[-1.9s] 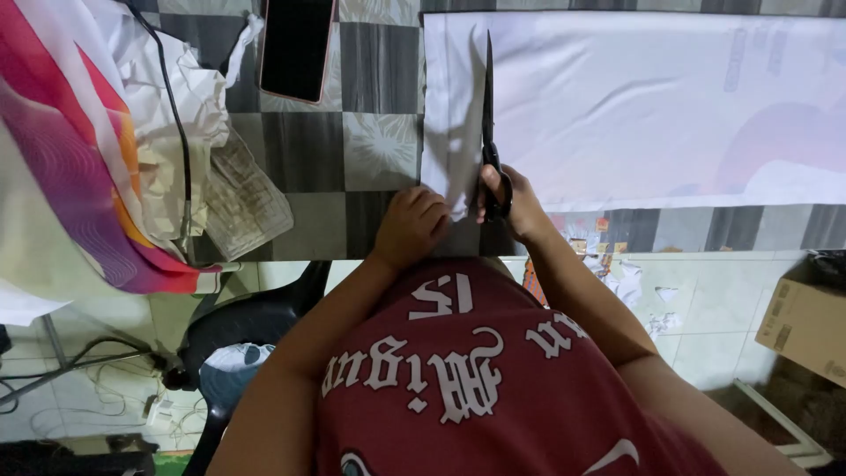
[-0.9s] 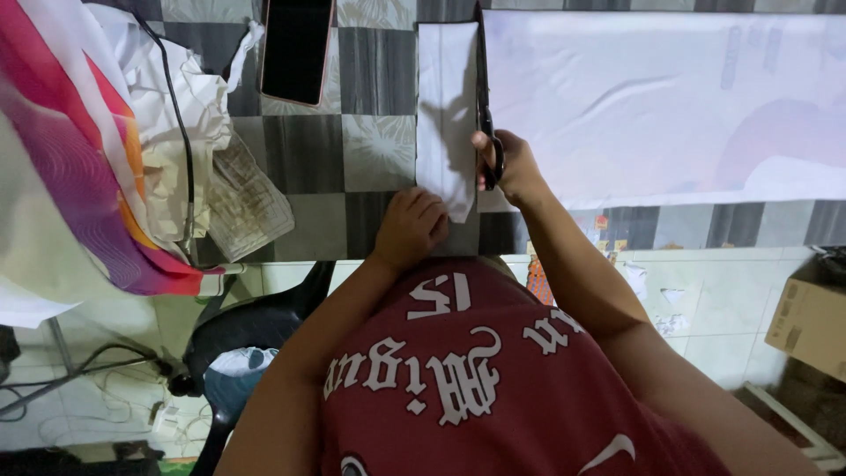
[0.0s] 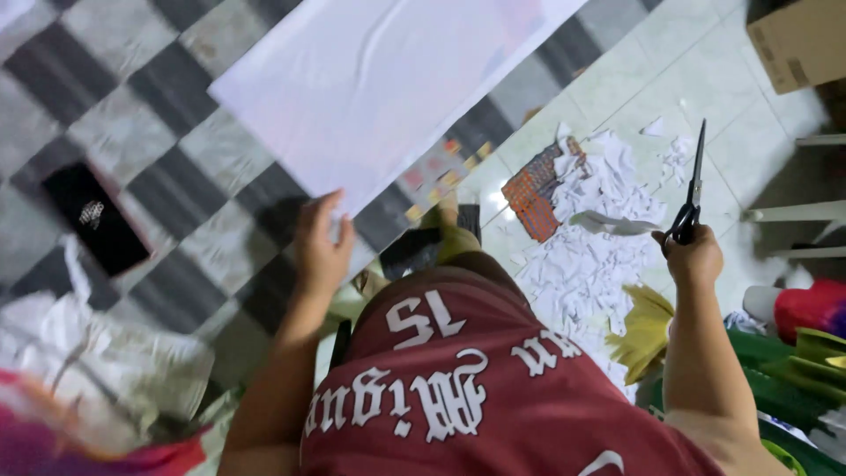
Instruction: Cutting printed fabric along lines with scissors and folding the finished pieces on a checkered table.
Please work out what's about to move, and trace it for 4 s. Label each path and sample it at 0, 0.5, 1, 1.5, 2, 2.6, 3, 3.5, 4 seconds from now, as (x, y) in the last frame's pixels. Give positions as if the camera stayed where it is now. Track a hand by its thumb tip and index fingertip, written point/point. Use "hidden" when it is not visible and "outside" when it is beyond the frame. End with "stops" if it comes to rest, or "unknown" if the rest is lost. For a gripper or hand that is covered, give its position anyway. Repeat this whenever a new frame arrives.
black scissors: (691, 201) (654, 50) outside outside outside outside outside outside outside
pale pink printed fabric panel: (397, 66) outside outside outside (462, 3) (439, 34) (440, 29) stops
left hand: (343, 215)/(340, 193) (373, 116)/(326, 86) (377, 111)/(335, 95) (373, 102)/(321, 78) (395, 119)/(354, 116) (366, 168)/(340, 155) (371, 166)/(343, 146) (375, 161)/(346, 145) (379, 160)/(348, 139)
right hand: (657, 233)/(686, 234) (655, 73)/(654, 86) (669, 5)/(666, 27) outside/(677, 17) outside outside outside outside outside

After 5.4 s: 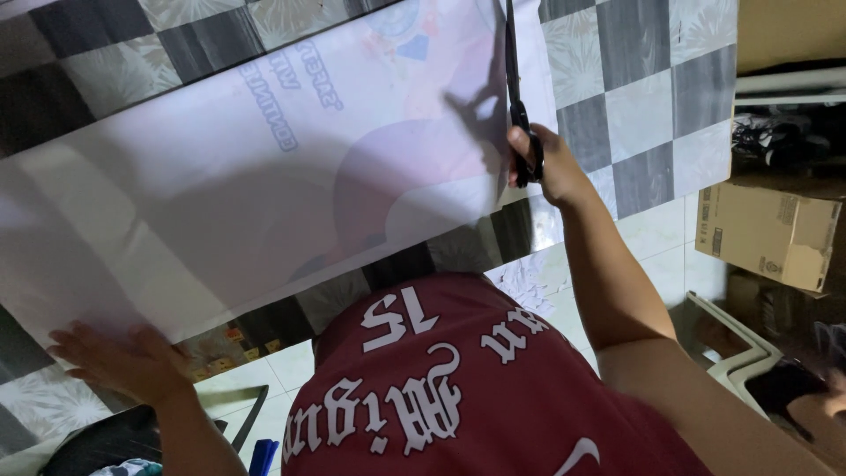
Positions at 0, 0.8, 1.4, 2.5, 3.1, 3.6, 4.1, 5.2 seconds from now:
black scissors: (517, 106) (524, 85) (617, 172) (574, 99) (571, 105) (564, 120) (555, 116) (540, 112)
pale pink printed fabric panel: (271, 178) (243, 179) (270, 227) (305, 233) (307, 234) (302, 232) (296, 231) (284, 223)
long tapered white offcut: hidden hidden (614, 137) (640, 100) stops
left hand: (127, 328)/(70, 327) (137, 339)/(63, 338) (244, 360)/(181, 361) (502, 238)/(489, 213) stops
right hand: (506, 130)/(514, 149) (506, 104)/(517, 121) (609, 204)/(617, 208) (589, 126)/(594, 124) (580, 133)/(586, 135) (569, 145)/(578, 156) (557, 136)/(563, 151) (535, 136)/(542, 147)

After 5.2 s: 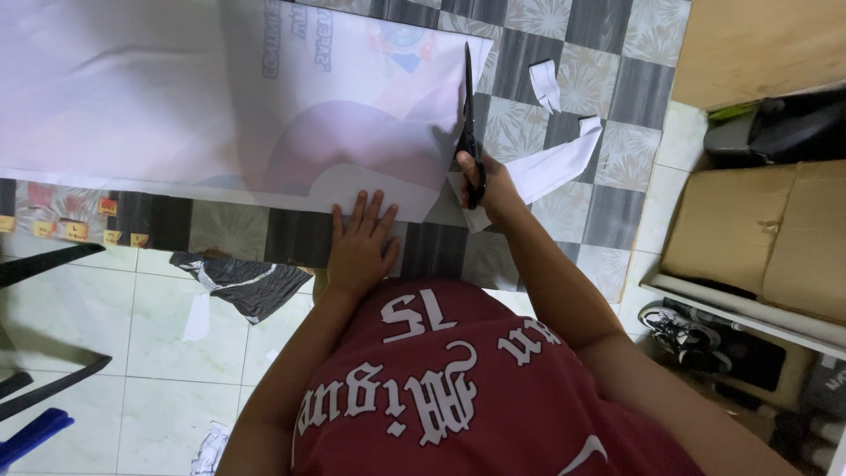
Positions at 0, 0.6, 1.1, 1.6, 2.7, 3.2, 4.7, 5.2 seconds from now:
black scissors: (469, 135) (469, 117) (510, 135) (525, 233) (520, 229) stops
pale pink printed fabric panel: (211, 99) (209, 94) (208, 95) (191, 100) (381, 139) (393, 145) stops
long tapered white offcut: (545, 169) (545, 169) (545, 169) (539, 177) (606, 199) stops
small pointed white fabric scrap: hidden (481, 53) (522, 80) (542, 83) stops
left hand: (398, 236)/(397, 205) (398, 236)/(397, 203) (398, 235)/(398, 204) (392, 240)/(400, 210) (436, 222)/(430, 214) (439, 223)/(435, 217) stops
right hand: (457, 148)/(464, 171) (459, 129)/(463, 154) (499, 145)/(499, 167) (542, 257)/(537, 266) (534, 262)/(536, 228) (535, 241)/(547, 238) (534, 239)/(551, 238) (535, 243)/(554, 241)

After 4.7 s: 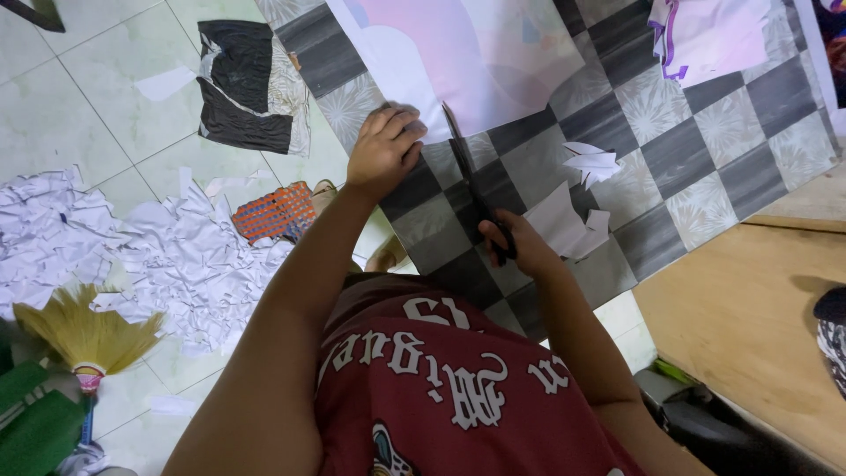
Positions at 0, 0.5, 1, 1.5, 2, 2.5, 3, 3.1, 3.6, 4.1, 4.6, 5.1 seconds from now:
black scissors: (477, 196) (477, 196) (464, 167) (461, 168) (452, 137) (451, 128) (452, 116) (453, 117) (455, 80) (463, 70) (475, 46) (480, 26)
pale pink printed fabric panel: (456, 56) (457, 52) (456, 50) (453, 48) (448, 39) (446, 33) (445, 30) (444, 29) (443, 11) (445, 7) outside outside
right hand: (476, 217)/(487, 237) (474, 218)/(487, 238) (460, 192)/(470, 213) (457, 192)/(474, 214) (450, 161)/(462, 185) (448, 148)/(462, 177) (448, 140)/(461, 156) (452, 140)/(465, 155) (460, 101)/(471, 122) (479, 94)/(502, 110) (492, 73)/(514, 77) (525, 26)/(527, 39)

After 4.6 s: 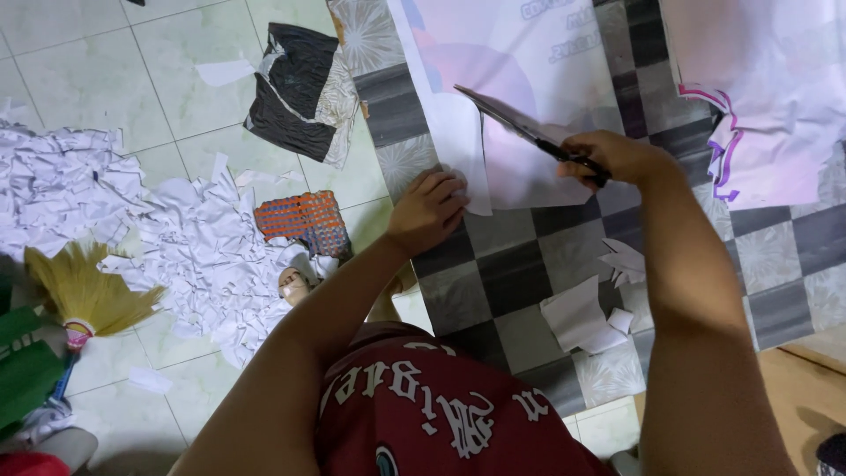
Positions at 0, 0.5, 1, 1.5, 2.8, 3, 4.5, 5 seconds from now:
black scissors: (539, 140) (547, 119) (549, 112) (529, 98) (533, 70) (526, 71) (470, 189) (446, 158)
pale pink printed fabric panel: (513, 86) (511, 79) (514, 69) (511, 64) (513, 57) (513, 56) (494, 47) (483, 31)
left hand: (466, 208)/(465, 202) (465, 204)/(469, 196) (466, 201)/(468, 196) (465, 200)/(468, 196) (462, 192)/(462, 187) (462, 191)/(462, 187) (254, 207)/(239, 177) (412, 97)/(408, 78)
right hand: (551, 170)/(571, 177) (591, 130)/(590, 142) (585, 112)/(587, 134) (572, 121)/(570, 120) (576, 105)/(588, 84) (570, 103)/(573, 83) (463, 228)/(475, 228) (430, 176)/(452, 202)

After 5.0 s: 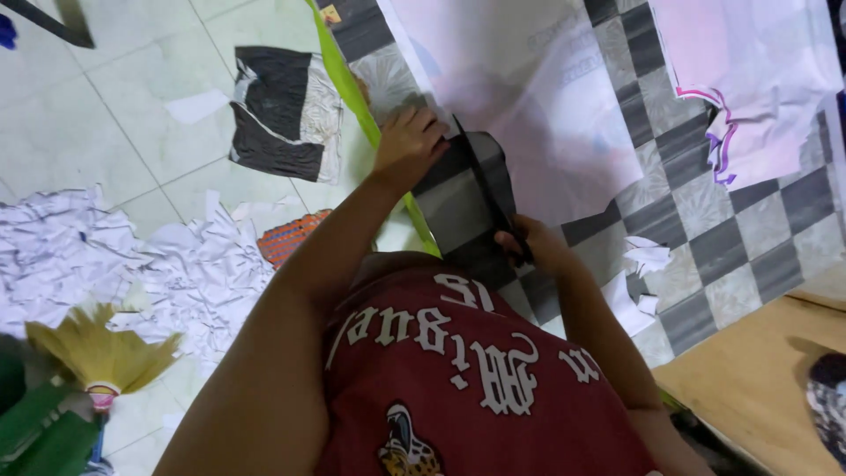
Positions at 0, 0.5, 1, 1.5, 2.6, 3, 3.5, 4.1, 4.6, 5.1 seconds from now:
black scissors: (496, 205) (490, 193) (484, 183) (475, 166) (457, 136) (455, 132) (443, 111) (437, 91) (435, 91) (420, 61)
pale pink printed fabric panel: (518, 86) (507, 79) (503, 70) (500, 69) (492, 58) (485, 51) (486, 33) (486, 24) (483, 16) (477, 6)
right hand: (488, 227)/(505, 241) (487, 220)/(503, 228) (478, 213)/(496, 225) (467, 198)/(481, 209) (451, 170)/(476, 186) (451, 164)/(475, 181) (436, 136)/(457, 162) (440, 112)/(453, 142) (429, 116)/(457, 143) (417, 83)/(436, 118)

